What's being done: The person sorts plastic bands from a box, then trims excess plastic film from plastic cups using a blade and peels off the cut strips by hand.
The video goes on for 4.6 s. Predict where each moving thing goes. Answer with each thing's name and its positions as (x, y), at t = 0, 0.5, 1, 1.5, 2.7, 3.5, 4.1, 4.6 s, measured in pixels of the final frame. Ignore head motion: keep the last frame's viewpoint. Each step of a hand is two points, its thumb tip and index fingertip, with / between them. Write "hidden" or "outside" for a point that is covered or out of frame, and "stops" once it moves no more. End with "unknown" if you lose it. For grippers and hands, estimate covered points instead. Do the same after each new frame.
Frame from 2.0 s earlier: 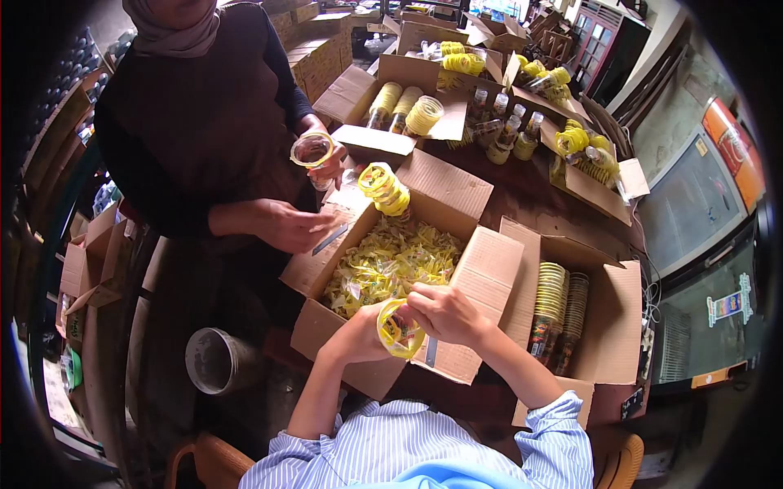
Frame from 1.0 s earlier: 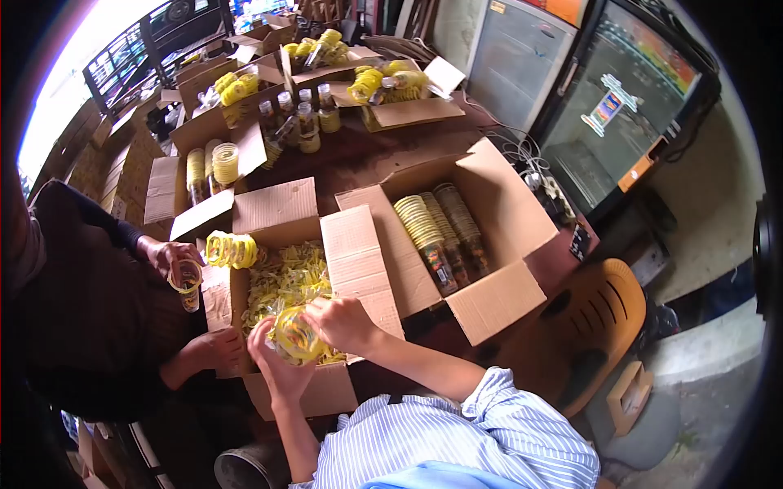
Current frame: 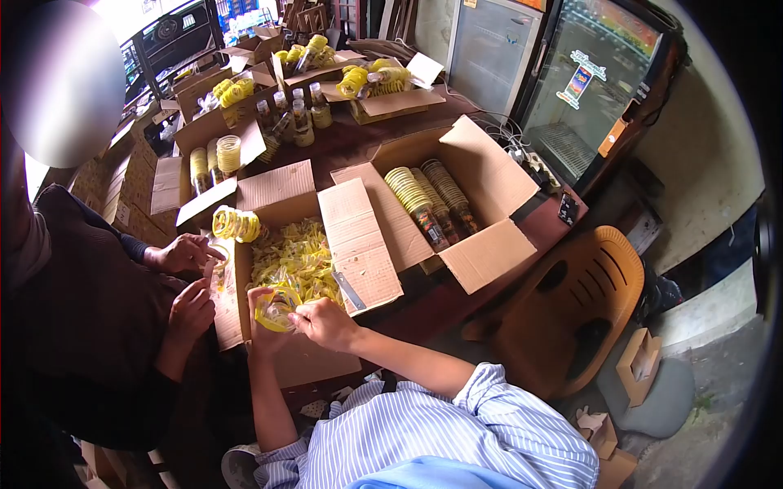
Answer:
clear plastic cup with yellow film on its rim: (276, 311) (285, 295) (280, 283) (276, 271) (290, 278) (307, 278) (308, 283) (301, 291)
left hand: (299, 314)/(270, 291) (291, 288)/(269, 281) (299, 278)/(279, 283) (292, 269)/(268, 270) (306, 295)/(284, 259) (312, 285)/(298, 263) (325, 296)/(314, 281) (320, 303)/(308, 277)
right hand: (291, 317)/(302, 323) (289, 290)/(315, 297) (293, 283)/(310, 292) (288, 278)/(305, 289) (303, 296)/(301, 275) (295, 255)/(307, 273) (302, 270)/(292, 263) (318, 256)/(326, 250)

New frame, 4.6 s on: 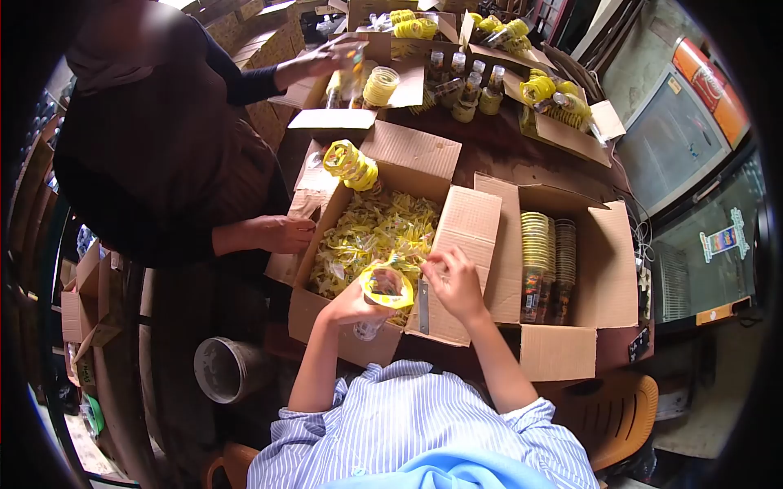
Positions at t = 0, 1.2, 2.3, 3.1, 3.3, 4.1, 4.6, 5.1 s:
clear plastic cup with yellow film on its rim: (383, 293) (388, 305) (360, 261) (380, 272) (379, 276) (350, 255) (361, 263) (371, 262)
left hand: (394, 318)/(397, 283) (396, 304)/(389, 272) (379, 277)/(358, 231) (401, 281)/(383, 241) (404, 286)/(392, 255) (372, 272)/(347, 239) (381, 278)/(368, 233) (390, 262)/(378, 235)
right hand: (421, 269)/(432, 266) (371, 316)/(381, 314) (402, 274)/(404, 252) (371, 286)/(381, 279) (371, 284)/(383, 283) (396, 244)/(405, 243) (353, 277)/(362, 270) (365, 270)/(376, 268)

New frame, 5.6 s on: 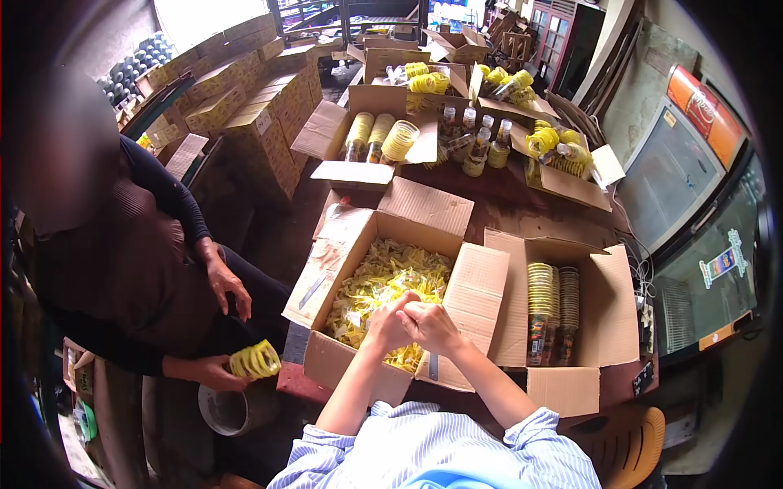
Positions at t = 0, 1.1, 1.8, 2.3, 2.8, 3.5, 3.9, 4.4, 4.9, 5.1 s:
clear plastic cup with yellow film on its rim: (401, 318) (404, 297) (386, 297) (379, 309) (388, 327) (377, 328) (349, 310) (351, 343) (363, 367) (366, 365)
flat metal cutter blade: (433, 366) (433, 366) (433, 366) (433, 366) (433, 366) (433, 366) (433, 366) (433, 366) (452, 358) (451, 356)
left hand: (420, 323)/(415, 303) (417, 303)/(415, 282) (400, 299)/(393, 282) (394, 320)/(381, 284) (393, 329)/(376, 296) (398, 337)/(383, 308) (371, 319)/(360, 292) (376, 350)/(353, 323) (387, 378)/(366, 349) (387, 380)/(369, 345)
right hand: (399, 316)/(405, 318) (402, 299)/(414, 298) (374, 324)/(379, 327) (418, 302)/(422, 282) (396, 320)/(406, 318) (393, 344)/(400, 343) (421, 322)/(425, 318) (439, 353)/(477, 320) (459, 366)/(506, 340) (460, 370)/(504, 342)

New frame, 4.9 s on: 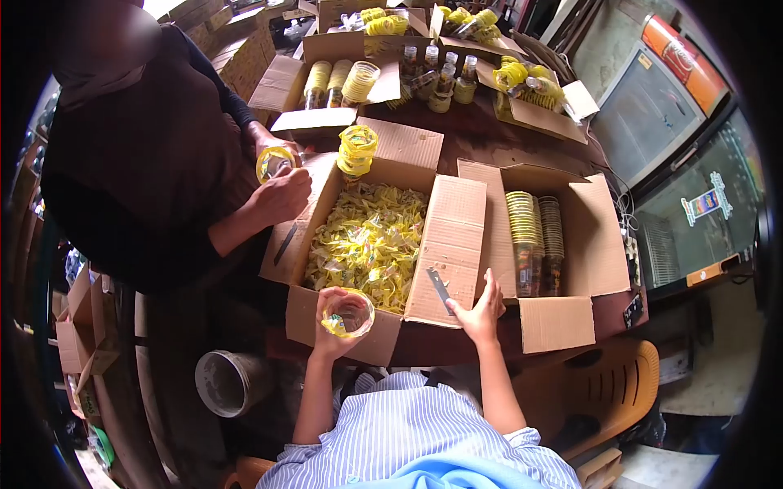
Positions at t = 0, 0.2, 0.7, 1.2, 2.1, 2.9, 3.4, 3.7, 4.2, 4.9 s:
clear plastic cup with yellow film on its rim: (347, 314) (350, 312) (369, 308) (372, 287) (367, 268) (360, 269) (357, 266) (359, 269) (363, 264) (378, 267)
flat metal cutter blade: (440, 291) (440, 290) (460, 305) (431, 284) (406, 283) (404, 284) (408, 277) (411, 278) (442, 270) (422, 286)
left hand: (375, 323)/(347, 294) (375, 325)/(350, 289) (393, 320)/(368, 287) (395, 309)/(353, 268) (383, 266)/(364, 249) (379, 265)/(383, 251) (380, 264)/(394, 242) (376, 267)/(390, 241) (369, 263)/(374, 230) (387, 271)/(370, 226)
right hand: (448, 303)/(494, 270) (449, 307)/(492, 273) (473, 320)/(486, 290) (438, 296)/(439, 295) (439, 309)/(429, 302) (432, 314)/(418, 299) (426, 300)/(414, 292) (434, 307)/(422, 291) (445, 293)/(443, 287) (459, 314)/(443, 296)

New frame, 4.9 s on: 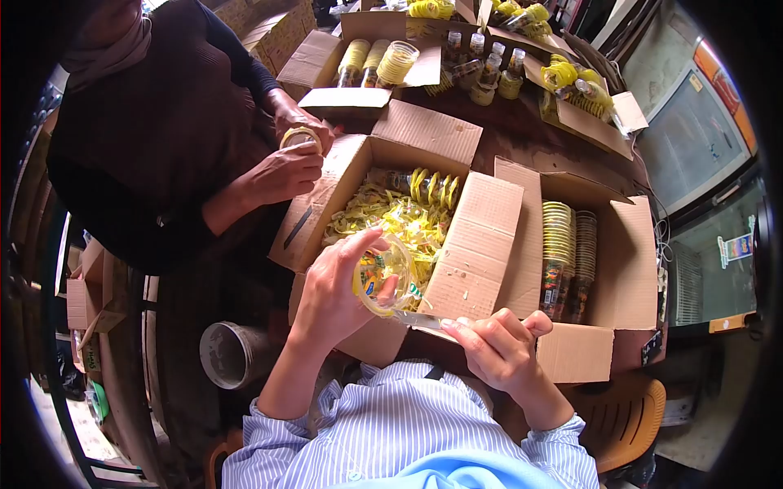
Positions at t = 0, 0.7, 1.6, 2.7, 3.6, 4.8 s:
flat metal cutter blade: (420, 320) (419, 320) (422, 326) (423, 325) (450, 284) (423, 288)
left hand: (393, 280)/(375, 228) (397, 285)/(391, 237) (399, 283)/(399, 242) (396, 282)/(405, 239) (394, 295)/(388, 239) (397, 284)/(397, 249)
right hand: (467, 344)/(452, 322) (469, 334)/(449, 326) (474, 340)/(457, 332) (468, 343)/(454, 330) (482, 304)/(471, 296) (450, 310)/(432, 288)

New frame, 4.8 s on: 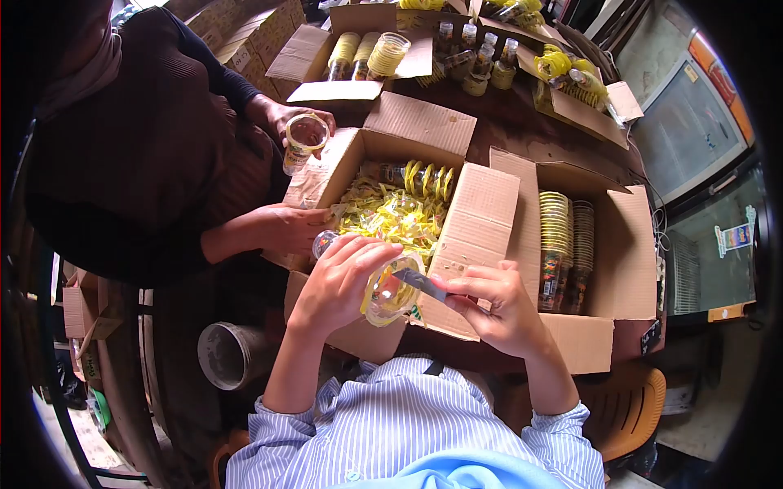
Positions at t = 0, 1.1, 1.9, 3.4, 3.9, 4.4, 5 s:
clear plastic cup with yellow film on its rim: (382, 282) (370, 263) (403, 288) (412, 276) (416, 278) stops
flat metal cutter blade: (422, 284) (458, 292) (430, 281) (449, 286) (448, 285) (445, 287) (457, 299)
left hand: (395, 280)/(394, 244) (391, 266)/(352, 224) (418, 290)/(419, 286) (430, 285)/(422, 285) stops
right hand: (450, 306)/(431, 283) (471, 309)/(466, 290) (435, 303)/(447, 274) (463, 321)/(459, 296) (462, 316)/(457, 295) (453, 321)/(454, 296) (466, 324)/(467, 302)

